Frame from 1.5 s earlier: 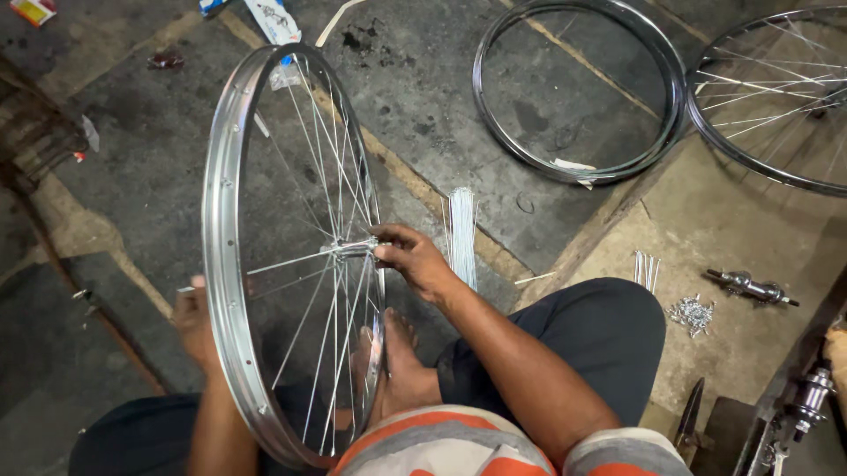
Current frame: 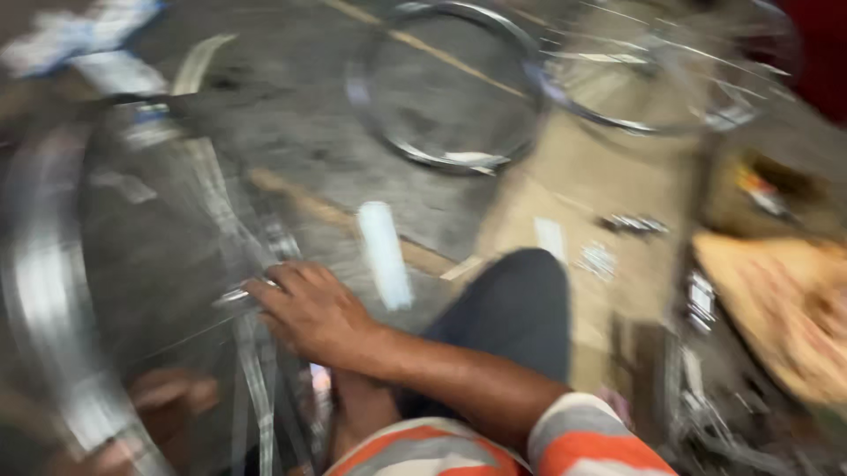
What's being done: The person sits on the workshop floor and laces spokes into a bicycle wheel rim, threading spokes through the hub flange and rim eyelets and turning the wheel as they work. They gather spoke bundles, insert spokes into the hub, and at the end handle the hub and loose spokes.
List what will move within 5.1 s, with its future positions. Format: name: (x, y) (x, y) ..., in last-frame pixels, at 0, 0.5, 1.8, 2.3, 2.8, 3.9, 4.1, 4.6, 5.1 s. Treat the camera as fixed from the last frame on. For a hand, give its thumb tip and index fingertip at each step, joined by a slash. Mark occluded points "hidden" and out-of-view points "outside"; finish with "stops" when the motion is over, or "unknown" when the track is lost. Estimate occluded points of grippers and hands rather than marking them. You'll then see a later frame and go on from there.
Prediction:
partly laced silver bicycle wheel: (199, 301) (247, 257) (241, 302) (231, 281) (258, 273) (259, 311) (260, 326) (247, 339) (246, 330)
left hand: (116, 396)/(153, 354) (337, 320)/(338, 315) (262, 278)/(246, 255) (256, 260)/(238, 232) (239, 246)/(227, 216) (235, 273)/(230, 259) (232, 289)/(236, 275) (217, 302)/(208, 295) (143, 353)/(184, 317)
right hand: (277, 315)/(263, 285) (613, 269)/(615, 263) (219, 255)/(218, 241) (203, 254)/(201, 239) (214, 252)/(163, 248) (213, 311)/(202, 296) (220, 328)/(204, 313) (205, 353)/(166, 337) (307, 330)/(312, 319)

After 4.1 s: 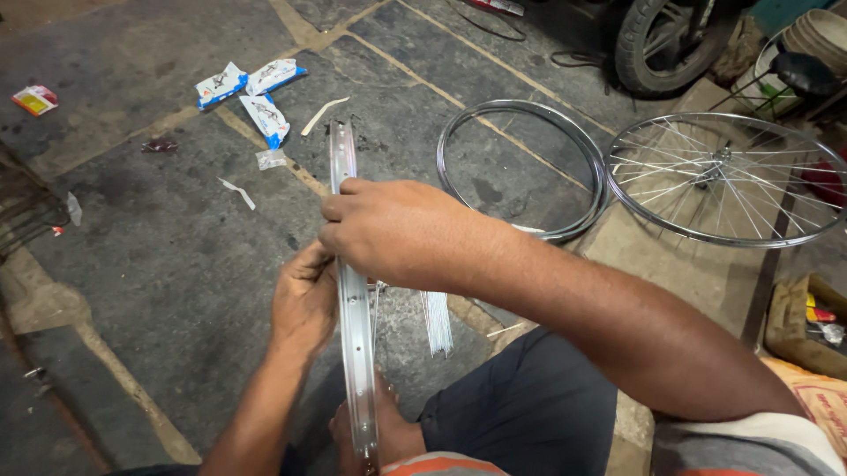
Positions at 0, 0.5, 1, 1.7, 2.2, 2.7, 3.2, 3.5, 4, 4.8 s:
partly laced silver bicycle wheel: (355, 291) (346, 296) (334, 301) (294, 309) (266, 359) (249, 363) (255, 357) (256, 350) (257, 345) (283, 308)
left hand: (344, 258)/(351, 248) (335, 262)/(330, 256) (299, 270)/(321, 259) (266, 377)/(220, 331) (129, 284)/(170, 317) (102, 305)/(148, 291) (103, 306)/(154, 290) (101, 314)/(146, 304) (130, 283)/(176, 269) (350, 369)/(366, 374)
right hand: (358, 260)/(349, 249) (349, 270)/(332, 252) (366, 328)/(370, 321) (351, 324)/(350, 311) (276, 366)/(274, 350) (247, 364)/(232, 346) (227, 344)/(218, 314) (331, 276)/(334, 259) (301, 278)/(297, 261) (656, 398)/(658, 390)

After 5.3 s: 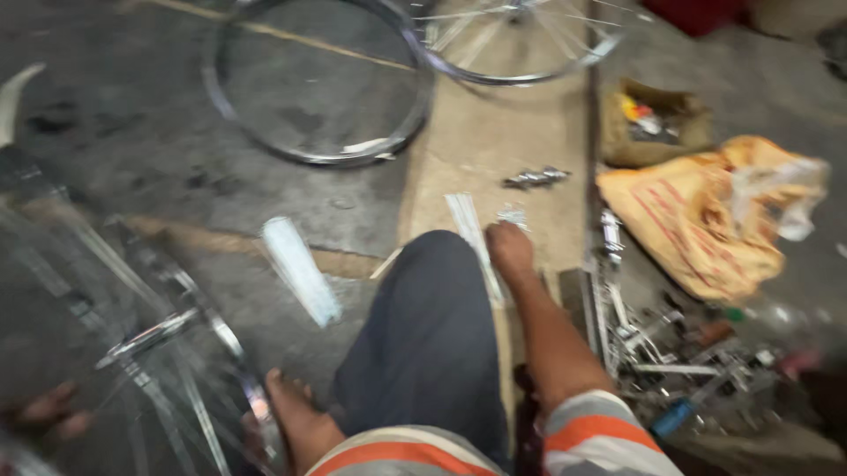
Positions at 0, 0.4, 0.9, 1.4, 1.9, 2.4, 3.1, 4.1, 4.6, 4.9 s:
partly laced silver bicycle wheel: (126, 346) (109, 357) (101, 356) (65, 377) (66, 376) (67, 364) (68, 362) (65, 363) (150, 312) (150, 305)
left hand: (85, 393)/(78, 373) (132, 386)/(100, 346) (132, 364)/(81, 325) (138, 356)/(85, 318) (74, 365)/(85, 318) (86, 330)/(90, 292) (68, 322)/(96, 281) (64, 325)/(89, 289) (56, 333)/(68, 294) (72, 327)/(6, 292)
right hand: (491, 235)/(491, 236) (441, 165)/(441, 155) (11, 357)/outside (20, 365)/(9, 364) (53, 386)/outside (66, 395)/outside (38, 392)/outside (8, 398)/outside (188, 261)/(208, 259) (195, 262)/(199, 284)

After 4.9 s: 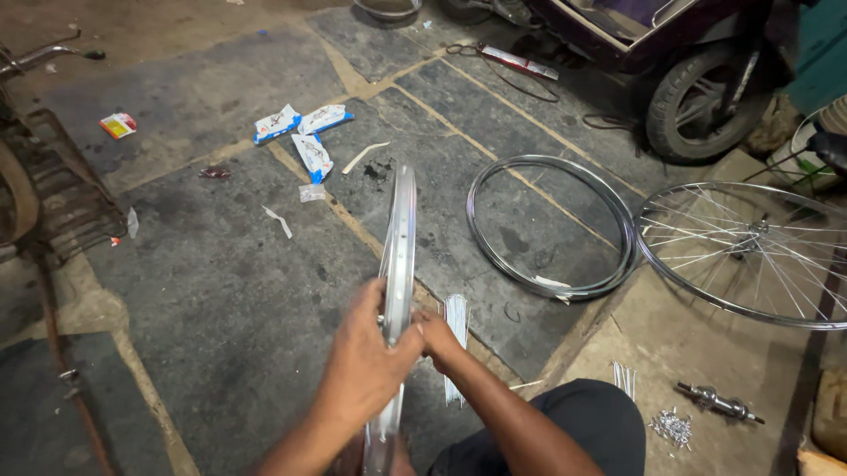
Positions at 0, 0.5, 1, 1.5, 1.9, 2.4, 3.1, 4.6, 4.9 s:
partly laced silver bicycle wheel: (394, 324) (384, 322) (385, 330) (373, 331) (374, 314) (356, 298) (352, 298) (354, 321) (428, 323)
handful of silver spokes: hidden hidden hidden hidden hidden hidden (463, 350) (474, 217) (481, 234)
left hand: (415, 322)/(395, 283) (399, 319)/(392, 279) (373, 283)/(385, 269) (370, 295)/(382, 277) (345, 304)/(343, 282) (304, 319)/(301, 277) (306, 321)/(308, 278) (345, 282)/(364, 295) (407, 287)/(419, 300)
right hand: (408, 308)/(398, 324) (411, 311)/(415, 331) (408, 306)/(418, 326) (406, 309)/(418, 332) (473, 352)/(482, 349) (452, 336)/(464, 341) (452, 337)/(462, 338) (459, 247)/(463, 249) (460, 273)/(487, 254)

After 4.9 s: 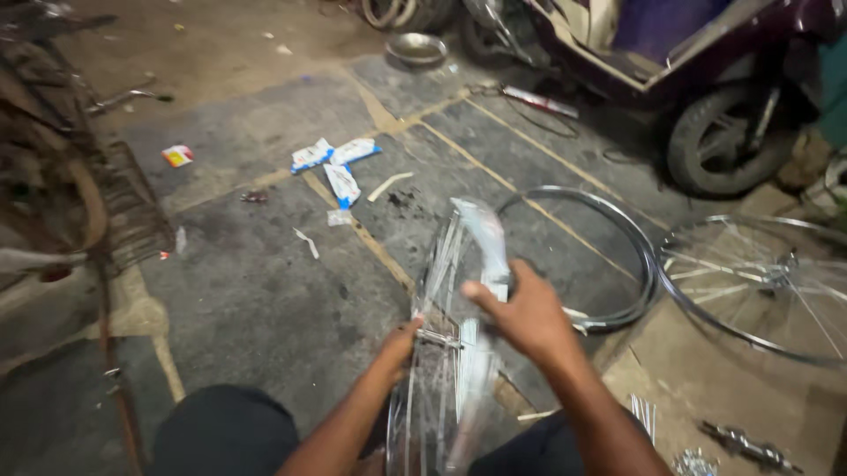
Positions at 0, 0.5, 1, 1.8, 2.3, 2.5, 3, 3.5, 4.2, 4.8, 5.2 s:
partly laced silver bicycle wheel: (445, 341) (509, 328) (495, 336) (493, 331) (493, 329) (492, 339) stops
handful of silver spokes: (495, 258) (669, 392) (643, 423) (597, 312) (582, 300) (570, 295) (490, 231) (509, 245) (515, 247) (525, 250) (572, 282)
single silver spoke: hidden hidden hidden hidden hidden hidden (620, 374) (580, 386) hidden hidden hidden
left hand: (427, 307)/(438, 321) (537, 338)/(504, 302) (523, 341)/(492, 305) (508, 308)/(524, 327) (521, 339)/(514, 346) (515, 337)/(506, 346) (473, 297)/(479, 301) (482, 304)/(484, 309) (484, 307)/(485, 313) (489, 309)/(491, 315) (515, 334)/(515, 339)
right hand: (474, 292)/(501, 277) (627, 383)/(639, 388) (638, 404)/(647, 404) (571, 318)/(559, 308) (560, 326)/(552, 324) (552, 329)/(545, 330) (593, 363)/(603, 355) (538, 376)/(542, 364) (542, 385)/(549, 374) (551, 364)/(554, 356) (561, 354)/(566, 340)

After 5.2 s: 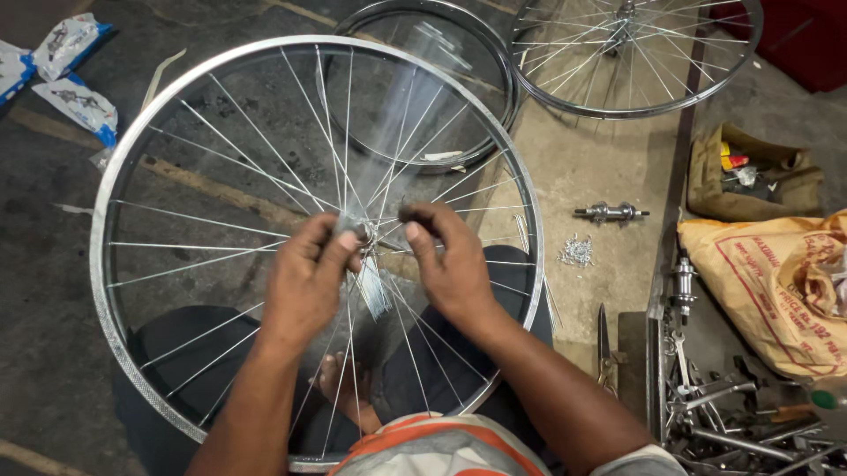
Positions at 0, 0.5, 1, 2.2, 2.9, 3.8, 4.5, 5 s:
partly laced silver bicycle wheel: (339, 242) (339, 242) (339, 242) (333, 238) (337, 235) (319, 239) (318, 237) (312, 239)
handful of silver spokes: (390, 139) (278, 107) (299, 114) (271, 102) (322, 99) (256, 87) (280, 79) (276, 77)
single silver spoke: hidden (455, 191) (435, 198) hidden hidden hidden hidden hidden
single silver spoke: hidden hidden hidden hidden hidden (405, 205) (397, 200) (382, 208)
left hand: (349, 235)/(356, 238) (285, 213)/(298, 208) (295, 216)/(302, 215) (288, 199)/(302, 208) (317, 202)/(328, 210) (278, 189)/(294, 182) (293, 189)/(311, 184) (290, 186)/(307, 184)
right hand: (411, 230)/(411, 210) (431, 197)/(432, 188) (391, 224)/(394, 211) (400, 243)/(400, 231) (385, 246)/(374, 228) (356, 227)/(353, 217) (361, 222)/(354, 213) (355, 231)/(343, 215)

